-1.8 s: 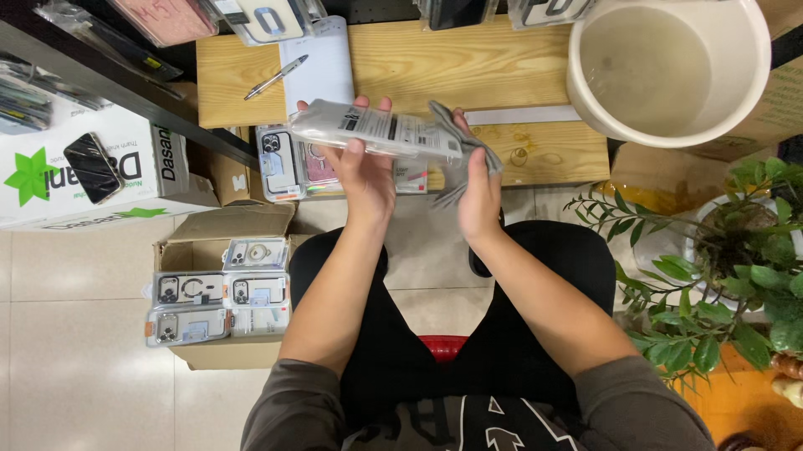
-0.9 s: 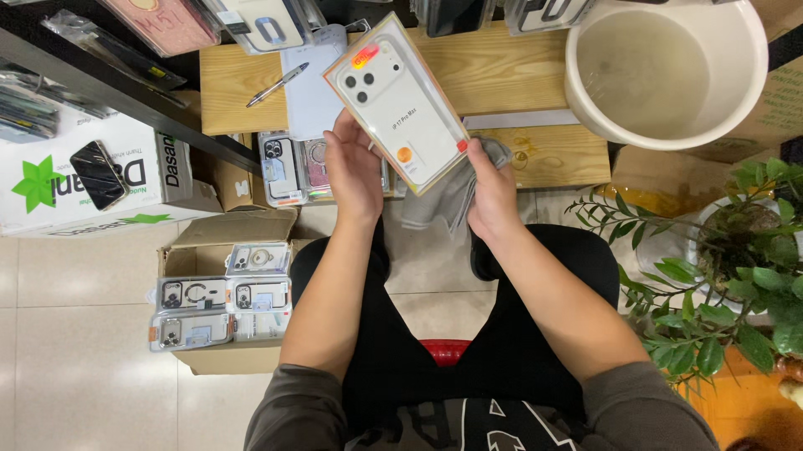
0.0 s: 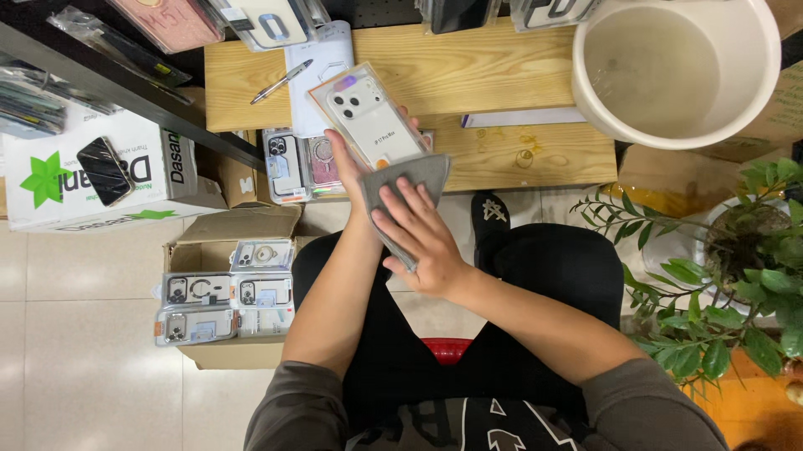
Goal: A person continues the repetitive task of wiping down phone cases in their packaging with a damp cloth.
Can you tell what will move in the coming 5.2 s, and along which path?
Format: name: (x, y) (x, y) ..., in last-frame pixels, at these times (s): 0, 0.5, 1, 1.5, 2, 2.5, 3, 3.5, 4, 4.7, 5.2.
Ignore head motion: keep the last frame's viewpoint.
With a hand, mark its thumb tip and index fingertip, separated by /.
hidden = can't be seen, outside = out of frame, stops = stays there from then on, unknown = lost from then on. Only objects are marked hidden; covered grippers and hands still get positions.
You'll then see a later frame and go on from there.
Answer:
white phone case in orange-edged package: (374, 130) (387, 133) (441, 158) (458, 182) (407, 146) (447, 169) (456, 168) (432, 153) (398, 150) (409, 154) (428, 177)
gray cleaning cloth: (404, 194) (445, 182) (442, 164) (498, 114) (420, 187) (458, 149) (506, 126) (493, 141) (465, 170) (479, 143) (441, 143)
left hand: (331, 140)/(390, 109) (342, 115)/(407, 106) (411, 142)/(436, 143) (440, 164)/(466, 140) (377, 128)/(419, 122) (433, 144)/(456, 130) (423, 156)/(455, 154) (387, 139)/(432, 131) (349, 131)/(401, 96) (417, 134)/(384, 101) (414, 138)/(405, 114)
right hand: (381, 270)/(369, 218) (459, 232)/(430, 175) (413, 226)/(397, 174) (494, 136)/(500, 96) (417, 246)/(398, 199) (431, 202)/(428, 146) (523, 124)/(526, 129) (489, 147)/(478, 114) (456, 159)/(439, 138) (494, 152)/(477, 119) (433, 178)/(425, 139)

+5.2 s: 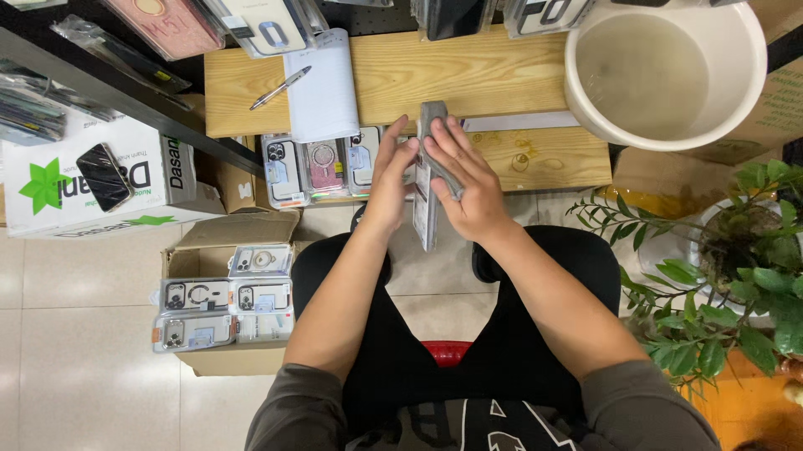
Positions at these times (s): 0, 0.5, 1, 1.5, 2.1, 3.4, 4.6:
white phone case in orange-edged package: (427, 182) (404, 170) (353, 149) (425, 151) (454, 162) (430, 183) (363, 142)
gray cleaning cloth: (439, 148) (412, 177) (432, 227) (476, 184) (486, 184) (434, 156) (448, 180)
left hand: (412, 143)/(403, 121) (393, 134)/(380, 122) (315, 115)/(329, 118) (445, 183)/(410, 104) (462, 217)/(448, 126) (399, 141)/(427, 144) (305, 135)/(333, 114)
right hand: (431, 182)/(423, 144) (406, 210)/(397, 181) (432, 219)/(409, 220) (491, 191)/(454, 158) (497, 169)/(466, 152) (402, 217)/(402, 160) (470, 168)/(477, 180)

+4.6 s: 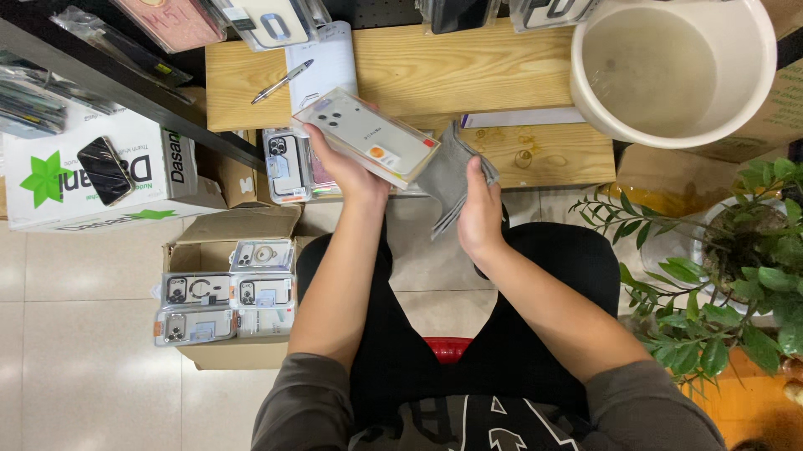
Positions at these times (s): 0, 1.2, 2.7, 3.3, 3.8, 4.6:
white phone case in orange-edged package: (366, 137) (426, 118) (444, 101) (434, 91) (434, 67) (434, 67)
gray cleaning cloth: (452, 175) (480, 202) (472, 187) (469, 174) (490, 164) (513, 147)
left hand: (308, 129)/(336, 108) (383, 89)/(406, 84) (409, 116)/(416, 106) (416, 123)/(412, 122) (416, 134)/(407, 124) (400, 182)/(403, 194)
right hand: (475, 164)/(481, 176) (494, 156)/(468, 157) (500, 138)/(485, 149) (494, 133)/(486, 142) (530, 119)/(518, 129) (572, 113)/(547, 115)

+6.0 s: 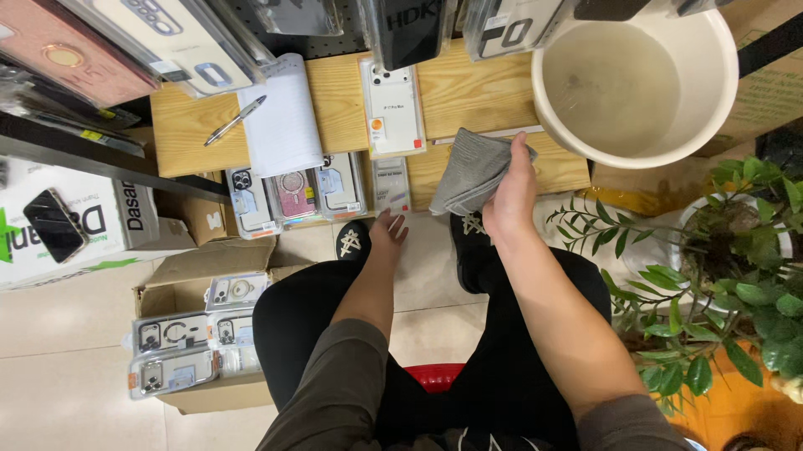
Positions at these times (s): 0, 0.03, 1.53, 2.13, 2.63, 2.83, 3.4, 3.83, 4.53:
clear 'Light & Fit' phone case package: (391, 184) (391, 184) (407, 169) (405, 188) (413, 206) (409, 204) (405, 208) (356, 178) (389, 188)
gray cleaning cloth: (474, 170) (475, 170) (459, 170) (413, 175) (427, 181) (418, 192) (417, 195) (381, 237) (454, 184)
left hand: (392, 211)/(388, 215) (390, 209)/(388, 214) (368, 177)/(412, 161) (364, 175)/(414, 158) (376, 190)/(425, 179) (367, 191)/(419, 176) (360, 189)/(416, 178) (295, 185)/(373, 157) (353, 183)/(398, 168)
right hand: (522, 127)/(507, 138) (524, 127)/(508, 137) (451, 169)/(440, 164) (388, 233)/(390, 179) (410, 239)/(401, 180) (403, 257)/(388, 200) (403, 255)/(386, 201) (372, 307)/(344, 264) (486, 172)/(475, 160)

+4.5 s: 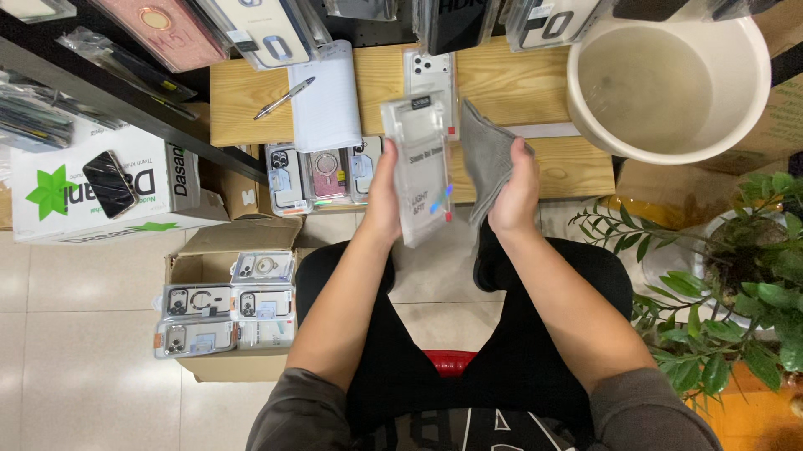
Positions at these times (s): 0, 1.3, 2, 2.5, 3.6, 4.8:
clear 'Light & Fit' phone case package: (419, 169) (401, 164) (428, 177) (444, 201) (373, 152) (419, 180)
gray cleaning cloth: (484, 157) (409, 213) (482, 182) (462, 159) (410, 220) (439, 157)
left hand: (393, 140)/(433, 138) (352, 142)/(423, 130) (404, 145)/(439, 135) (424, 159)/(460, 154) (330, 139)/(387, 120) (377, 152)/(427, 135)
right hand: (516, 144)/(506, 137) (390, 277)/(366, 236) (497, 194)/(474, 149) (431, 209)/(446, 140) (423, 267)/(380, 242) (429, 200)/(426, 150)

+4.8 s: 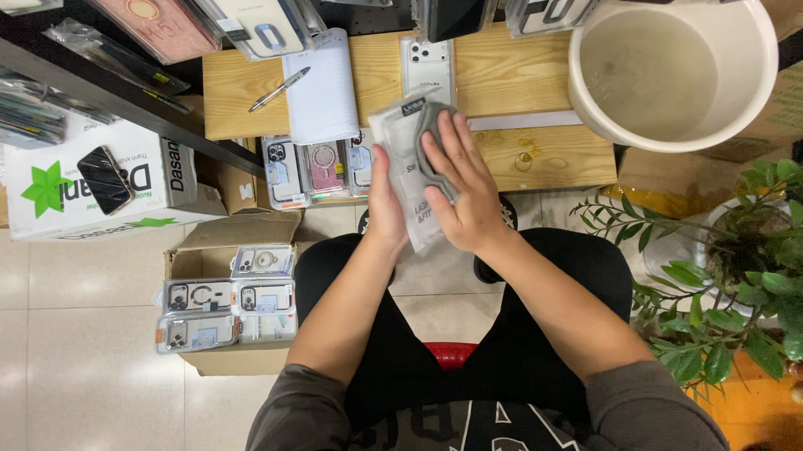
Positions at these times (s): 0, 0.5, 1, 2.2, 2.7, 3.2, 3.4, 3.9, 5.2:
clear 'Light & Fit' phone case package: (417, 172) (354, 139) (432, 171) (386, 143) (443, 178) (406, 150) (384, 138) (371, 134) (449, 204)
gray cleaning cloth: (437, 148) (419, 186) (497, 143) (447, 205) (507, 158) (456, 199) (461, 209) (464, 208) (459, 148)
left hand: (374, 144)/(425, 125) (299, 129)/(357, 96) (398, 131)/(425, 126) (351, 128)/(381, 117) (411, 130)/(421, 131) (359, 121)/(389, 108) (341, 127)/(374, 113) (313, 128)/(371, 91) (430, 157)/(462, 144)
right hand: (427, 192)/(423, 141) (425, 216)/(404, 185) (524, 141)/(502, 95) (462, 250)/(423, 214) (541, 156)/(504, 109) (461, 210)/(433, 174) (465, 209)/(432, 177) (476, 189)/(443, 166) (439, 216)/(427, 158)

